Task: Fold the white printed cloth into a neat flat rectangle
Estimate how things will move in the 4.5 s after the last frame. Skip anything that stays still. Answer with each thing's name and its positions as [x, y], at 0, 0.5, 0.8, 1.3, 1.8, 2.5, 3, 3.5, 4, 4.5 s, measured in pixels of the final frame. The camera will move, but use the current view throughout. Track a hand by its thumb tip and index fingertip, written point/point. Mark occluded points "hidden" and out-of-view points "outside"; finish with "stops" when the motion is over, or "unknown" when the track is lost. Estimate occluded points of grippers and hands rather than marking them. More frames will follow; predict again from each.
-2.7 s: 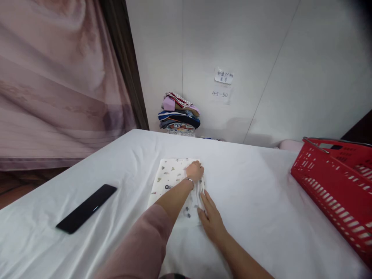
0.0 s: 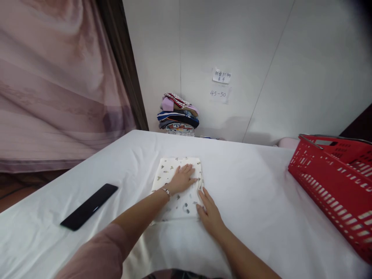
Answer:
left hand: [197, 180]/[197, 170] [198, 185]/[198, 175] [200, 187]/[200, 176] [185, 193]/[187, 181] [173, 185]/[172, 176] [169, 172]/[164, 165] [169, 159]/[165, 157] [168, 167]/[161, 162] [167, 188]/[158, 180] [165, 187]/[156, 180]
right hand: [200, 206]/[199, 191] [198, 207]/[196, 192] [199, 207]/[196, 193] [181, 200]/[183, 183] [186, 187]/[192, 177] [190, 176]/[197, 167] [190, 176]/[197, 167] [190, 176]/[197, 167] [185, 187]/[192, 174] [185, 220]/[186, 199]

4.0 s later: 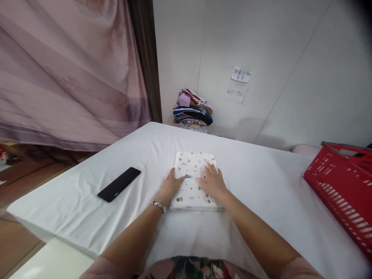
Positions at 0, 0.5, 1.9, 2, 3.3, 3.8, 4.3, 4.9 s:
white printed cloth: [194, 180] [194, 180] [224, 209] [224, 209] [221, 204] [216, 195] stops
left hand: [183, 177]/[175, 169] [182, 176]/[173, 168] [189, 183]/[184, 181] [191, 181]/[186, 179] [208, 164]/[204, 166] [199, 164]/[194, 162] [198, 165]/[194, 163] [197, 164]/[195, 166]
right hand: [200, 178]/[206, 167] [200, 206]/[201, 189] [261, 229]/[253, 212] [263, 225]/[258, 208] [250, 186]/[251, 184] [233, 181]/[234, 171] [224, 188]/[226, 179] [223, 190]/[225, 180]

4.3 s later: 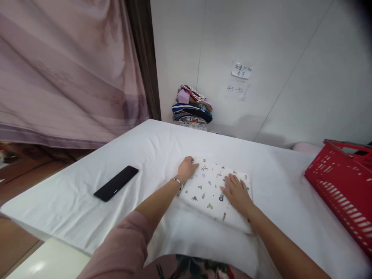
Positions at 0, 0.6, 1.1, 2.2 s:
left hand: [197, 164]/[194, 161] [196, 163]/[194, 165] [197, 171]/[192, 172] [192, 173]/[188, 174]

